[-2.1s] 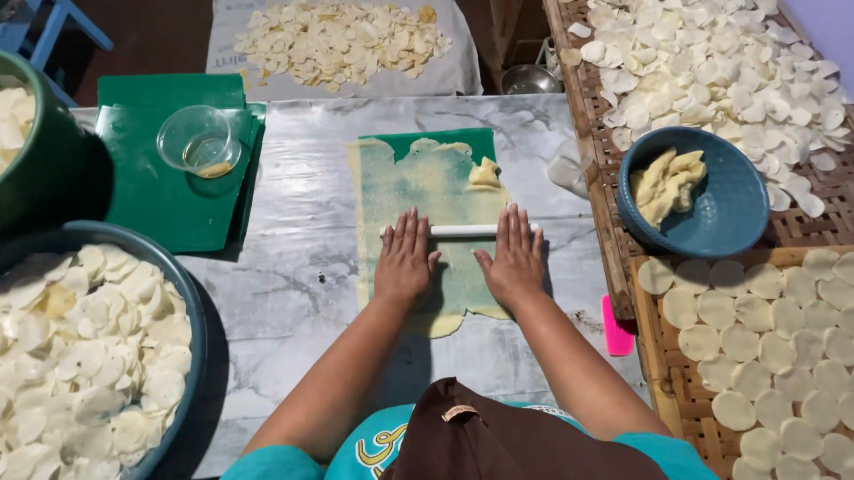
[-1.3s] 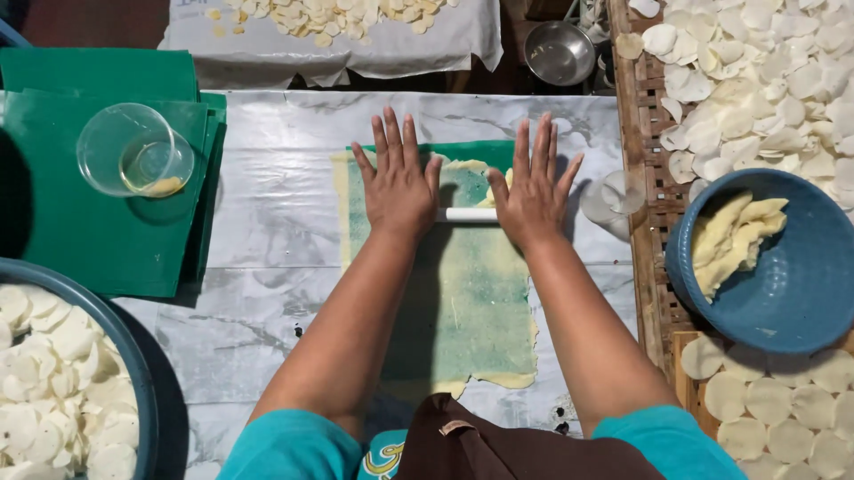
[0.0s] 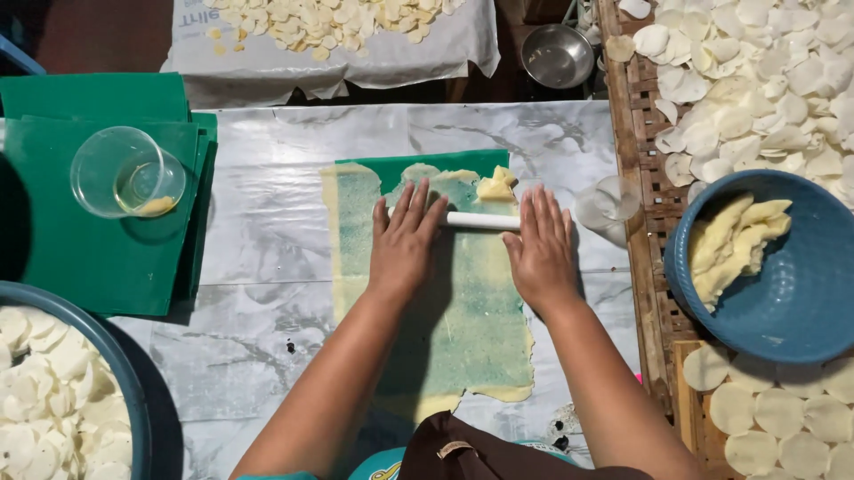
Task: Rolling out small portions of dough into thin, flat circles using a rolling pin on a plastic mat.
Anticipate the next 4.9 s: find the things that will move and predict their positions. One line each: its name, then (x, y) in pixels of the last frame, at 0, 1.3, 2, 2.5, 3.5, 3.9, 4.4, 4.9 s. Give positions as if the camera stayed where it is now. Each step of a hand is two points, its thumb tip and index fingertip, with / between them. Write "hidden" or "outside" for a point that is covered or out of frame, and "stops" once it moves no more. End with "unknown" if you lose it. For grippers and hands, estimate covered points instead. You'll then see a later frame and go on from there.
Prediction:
white rolling pin: (472, 220) (468, 212) (467, 205) (466, 170) (444, 145) (347, 150) (432, 190) (444, 181)
small lump of yellow dough: (496, 185) (496, 185) (496, 185) (496, 185) (496, 134) (462, 189) (459, 199) (459, 199)
left hand: (437, 234)/(445, 199) (450, 211)/(433, 171) (444, 197)/(428, 158) (440, 127)/(419, 93) (425, 146)/(421, 133) (338, 172)/(318, 154) (421, 198)/(415, 184) (430, 163)/(417, 133)
right hand: (502, 235)/(525, 194) (495, 215)/(532, 176) (496, 206)/(528, 165) (483, 121)/(513, 84) (501, 125)/(510, 109) (467, 178)/(460, 158) (466, 177)/(470, 155) (471, 158)/(489, 125)

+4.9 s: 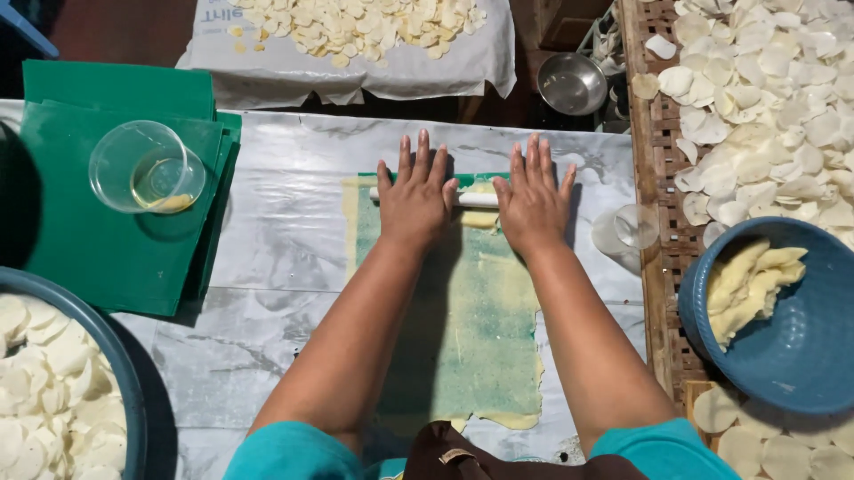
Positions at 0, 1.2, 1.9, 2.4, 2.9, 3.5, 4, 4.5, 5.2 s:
white rolling pin: (467, 199) (464, 194) (448, 208) (447, 194) (448, 171) (449, 248) (455, 195) (487, 228) (498, 172)
left hand: (456, 180)/(444, 148) (452, 192)/(450, 186) (405, 165)/(387, 131) (428, 180)/(406, 147) (436, 199)/(426, 164) (442, 258)/(433, 218) (460, 149)/(439, 111) (464, 229)/(474, 216) (504, 135)/(496, 124)
right hand: (496, 178)/(515, 146) (490, 208)/(500, 173) (469, 161)/(483, 124) (472, 169)/(494, 136) (477, 175)/(485, 157) (472, 269)/(492, 224) (474, 147)/(494, 108) (504, 250)/(514, 217) (509, 123)/(529, 91)

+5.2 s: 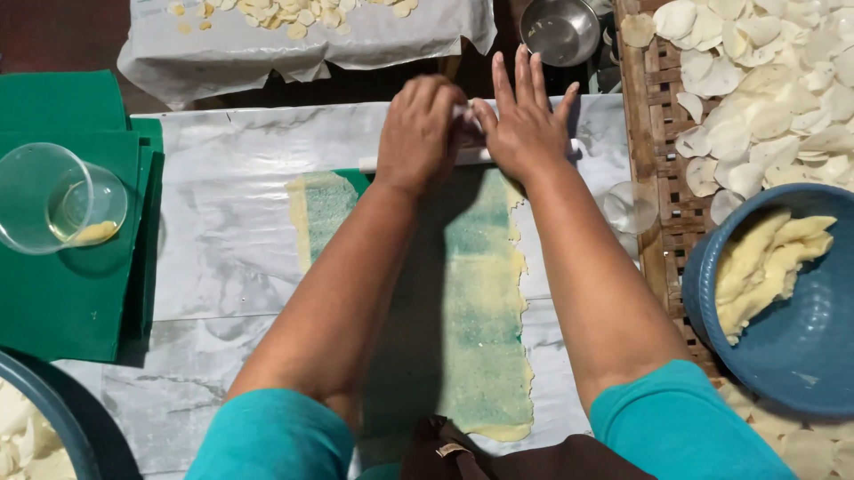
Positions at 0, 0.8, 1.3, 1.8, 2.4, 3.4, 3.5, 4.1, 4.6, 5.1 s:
white rolling pin: (470, 156) (255, 210) (241, 225) (246, 223) (244, 223) (374, 193) (374, 186) (372, 192) (377, 157) (391, 259)
thin scrap of yellow dough: hidden (434, 150) (439, 139) (442, 97) (370, 209) (364, 221) (364, 221) (364, 221) hidden hidden
left hand: (470, 114)/(460, 100) (258, 224)/(237, 217) (245, 242)/(226, 234) (246, 239)/(229, 233) (245, 240)/(230, 232) (321, 158)/(296, 122) (318, 145)/(288, 104) (323, 169)/(305, 131) (294, 81)/(254, 61) (337, 256)/(324, 218)
right hand: (477, 96)/(499, 53) (447, 157)/(444, 139) (445, 135)/(445, 129) (445, 92)/(445, 79) (382, 193)/(366, 185) (392, 150)/(407, 102) (388, 133)/(409, 84) (385, 161)/(406, 116) (382, 112)/(403, 119) (430, 262)/(424, 247)

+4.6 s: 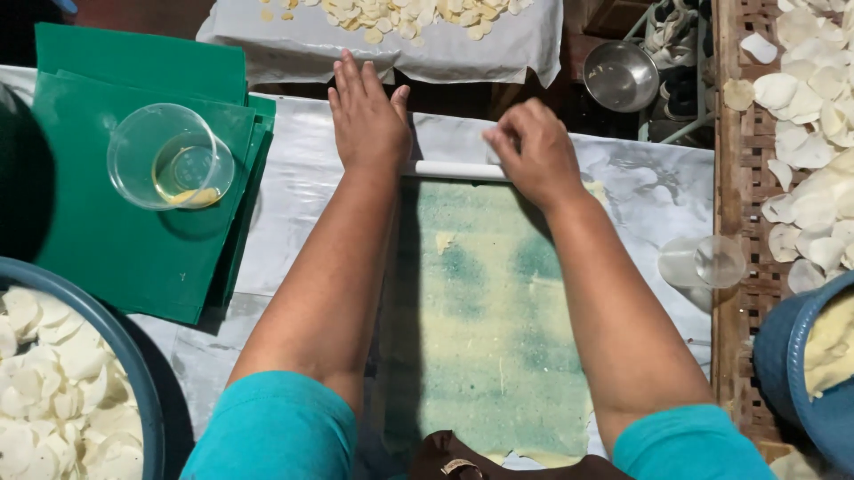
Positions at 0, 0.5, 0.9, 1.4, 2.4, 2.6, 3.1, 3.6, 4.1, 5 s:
white rolling pin: (467, 171) (474, 271) (466, 254) (467, 227) (465, 171) (478, 158) (488, 391) (496, 428) (469, 452) (501, 409)
left hand: (402, 87)/(367, 62) (422, 259)/(415, 220) (412, 210)/(395, 169) (407, 171)/(392, 125) (347, 71)/(329, 44) (330, 124)/(308, 81) (407, 320)/(387, 277) (446, 430)/(429, 379) (379, 444)/(395, 432) (442, 392)/(448, 376)
right hand: (489, 131)/(506, 140) (513, 280)/(507, 265) (487, 239)/(518, 200) (497, 203)/(527, 154) (511, 188)/(504, 173) (536, 189)/(532, 166) (539, 388)/(544, 350) (542, 442)/(557, 394) (558, 467)/(543, 444) (517, 459)/(543, 418)

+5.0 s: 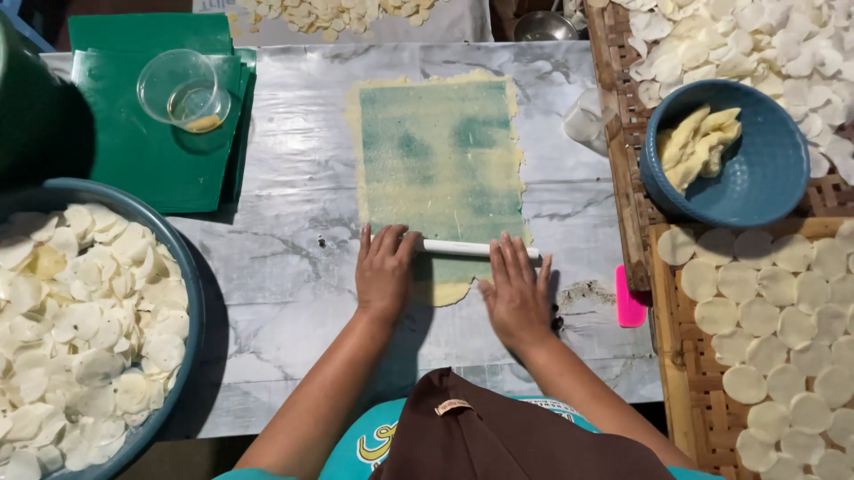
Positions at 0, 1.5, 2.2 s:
white rolling pin: (460, 248) (440, 146) (425, 111)
left hand: (414, 249)/(416, 233) (429, 110)/(406, 81) (420, 122)/(404, 123)
right hand: (478, 282)/(491, 244) (462, 84)/(477, 52) (579, 148)/(579, 141)

